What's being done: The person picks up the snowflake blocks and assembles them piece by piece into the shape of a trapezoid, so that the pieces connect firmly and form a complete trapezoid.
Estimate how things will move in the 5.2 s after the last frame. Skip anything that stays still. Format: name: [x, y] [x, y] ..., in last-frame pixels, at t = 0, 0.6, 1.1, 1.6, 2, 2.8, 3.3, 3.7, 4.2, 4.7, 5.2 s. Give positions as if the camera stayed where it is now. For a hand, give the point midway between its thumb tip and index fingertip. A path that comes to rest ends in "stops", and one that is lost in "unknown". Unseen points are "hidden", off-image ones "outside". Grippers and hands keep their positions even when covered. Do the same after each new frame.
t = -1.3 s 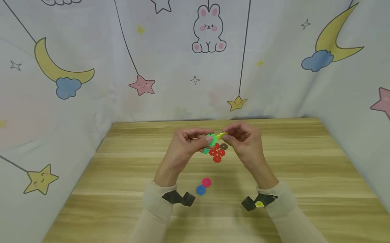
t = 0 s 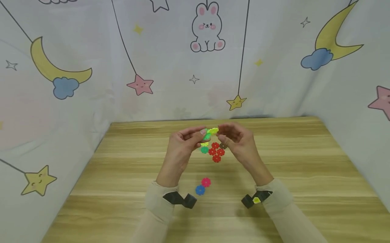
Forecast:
green snowflake block: [207, 136] [198, 131] [199, 132] [201, 133] [209, 138] [212, 141] [217, 141] [218, 143] [219, 142] [217, 139] [244, 157]
yellow snowflake block: [213, 131] [204, 127] [204, 127] [205, 126] [213, 131] [217, 134] [221, 132] [222, 135] [223, 133] [221, 132] [245, 151]
pink snowflake block: [206, 182] [205, 182] [208, 176] [219, 145] [221, 139] [221, 139] [225, 137] [225, 140] [226, 139] [225, 137] [250, 152]
left hand: [201, 129] [193, 125] [193, 127] [195, 130] [203, 134] [206, 136] [209, 136] [211, 137] [212, 137] [211, 136] [201, 132]
right hand: [215, 133] [199, 176] [202, 170] [217, 143] [222, 137] [219, 138] [224, 139] [224, 140] [224, 140] [222, 137] [244, 150]

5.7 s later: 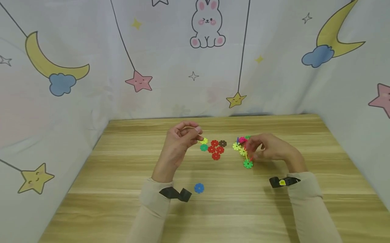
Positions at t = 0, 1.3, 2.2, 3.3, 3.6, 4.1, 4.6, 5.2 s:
blue snowflake block: [199, 188] [201, 179] [195, 146] [208, 137] [211, 140] [213, 142] [206, 137] [194, 130]
red snowflake block: [216, 156] [216, 156] [217, 145] [219, 137] [220, 137] [219, 141] [214, 134] [200, 126]
left hand: [196, 128] [200, 180] [194, 141] [205, 133] [208, 137] [209, 140] [202, 134] [190, 128]
right hand: [245, 152] [210, 153] [212, 145] [216, 136] [216, 137] [216, 141] [216, 134] [214, 145]

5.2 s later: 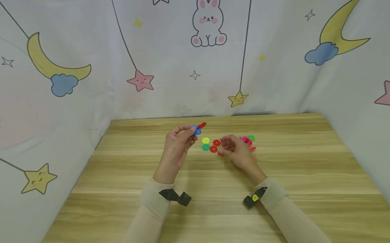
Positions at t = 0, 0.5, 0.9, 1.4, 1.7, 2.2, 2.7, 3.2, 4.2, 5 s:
blue snowflake block: [196, 130] [199, 132] [202, 132] [208, 135] [212, 138] [216, 140] [217, 141] [217, 141] [203, 133] [205, 133]
red snowflake block: [202, 126] [205, 127] [208, 127] [213, 131] [218, 132] [221, 134] [223, 135] [222, 136] [208, 127] [210, 128]
red snowflake block: [221, 153] [223, 151] [222, 143] [224, 137] [222, 138] [223, 139] [225, 140] [224, 140] [211, 131] [213, 134]
left hand: [192, 127] [195, 130] [198, 130] [205, 133] [208, 134] [212, 136] [213, 138] [213, 138] [198, 129] [201, 130]
right hand: [216, 144] [217, 148] [217, 142] [222, 136] [219, 138] [220, 140] [221, 141] [219, 141] [219, 137] [221, 147]

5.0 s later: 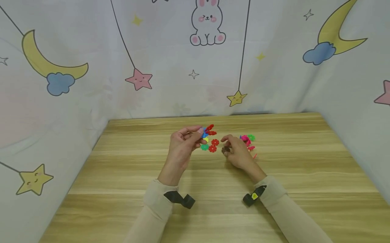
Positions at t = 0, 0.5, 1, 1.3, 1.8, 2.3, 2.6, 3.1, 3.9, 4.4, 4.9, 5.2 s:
blue snowflake block: [204, 132] [204, 133] [204, 135] [206, 136] [210, 138] [208, 135] stops
red snowflake block: [210, 128] [211, 129] [212, 136] hidden hidden hidden [215, 131] hidden hidden hidden hidden hidden
red snowflake block: [212, 133] [212, 136] [212, 139] [214, 140] [217, 141] [216, 140] stops
brown snowflake block: [225, 149] [225, 144] [223, 138] [223, 140] [224, 142] [223, 139] stops
pink and green snowflake assembly: [247, 139] [247, 139] [247, 139] [247, 139] [247, 139] [247, 139] [247, 139] [247, 139] [247, 139] [247, 136] [246, 128] [246, 129]
left hand: [200, 129] [201, 131] [204, 132] [206, 133] [211, 136] [210, 134] [213, 136] [211, 134] [209, 134] [210, 135] stops
right hand: [219, 146] [221, 140] [220, 135] [218, 137] [219, 139] [219, 136] [219, 135] [229, 128] [244, 130] [246, 130] [243, 124] [240, 126]

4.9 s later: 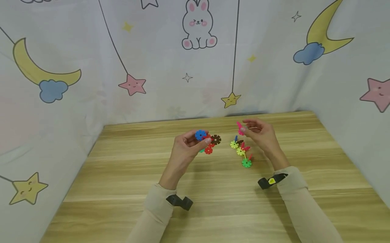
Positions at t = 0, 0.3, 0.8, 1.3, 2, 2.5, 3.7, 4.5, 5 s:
blue snowflake block: [200, 135] [201, 135] [201, 135] [203, 137] [203, 137] [203, 137] [194, 139] [186, 148] [181, 150]
red snowflake block: [208, 139] [209, 139] [209, 139] [210, 140] [210, 140] [210, 139] [202, 141] [193, 145] [188, 147]
brown snowflake block: [216, 140] [217, 140] [217, 140] [218, 141] [218, 140] [218, 139] [210, 137] [194, 139] [189, 139]
pink and green snowflake assembly: [241, 129] [240, 130] [239, 133] [236, 131] [231, 133] [230, 132] [221, 131] [192, 130] [188, 128]
red snowflake block: [211, 145] [211, 145] [211, 145] [211, 145] [211, 145] [211, 145] [211, 145] [211, 145] [215, 152]
left hand: [206, 137] [206, 137] [207, 137] [208, 139] [208, 138] [208, 138] [207, 134] [190, 130] [184, 128]
right hand: [238, 125] [235, 127] [233, 132] [230, 130] [225, 132] [224, 131] [215, 130] [211, 136] [212, 144]

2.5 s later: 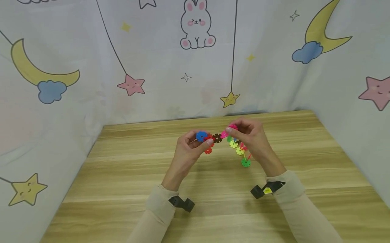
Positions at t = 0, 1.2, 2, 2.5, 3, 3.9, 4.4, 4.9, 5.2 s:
blue snowflake block: [202, 136] [193, 139] [185, 148] [180, 150] [185, 148] [193, 157] [196, 155] [198, 157] [202, 160]
red snowflake block: [209, 139] [201, 141] [192, 145] [187, 147] [192, 146] [199, 156] [204, 154] [206, 155] [208, 157]
brown snowflake block: [217, 138] [209, 137] [193, 139] [188, 139] [193, 139] [201, 148] [204, 146] [207, 147] [209, 149]
pink and green snowflake assembly: [229, 132] [220, 131] [191, 129] [186, 128] [191, 130] [199, 136] [201, 136] [205, 137] [206, 138]
red snowflake block: [210, 144] [210, 144] [210, 144] [214, 152] [216, 155] [211, 143] [213, 142] [216, 142] [218, 142]
left hand: [207, 137] [206, 134] [189, 130] [183, 128] [187, 129] [196, 133] [198, 134] [202, 136] [203, 138]
right hand: [223, 130] [214, 130] [210, 136] [211, 144] [210, 148] [209, 136] [211, 133] [213, 135] [215, 136]

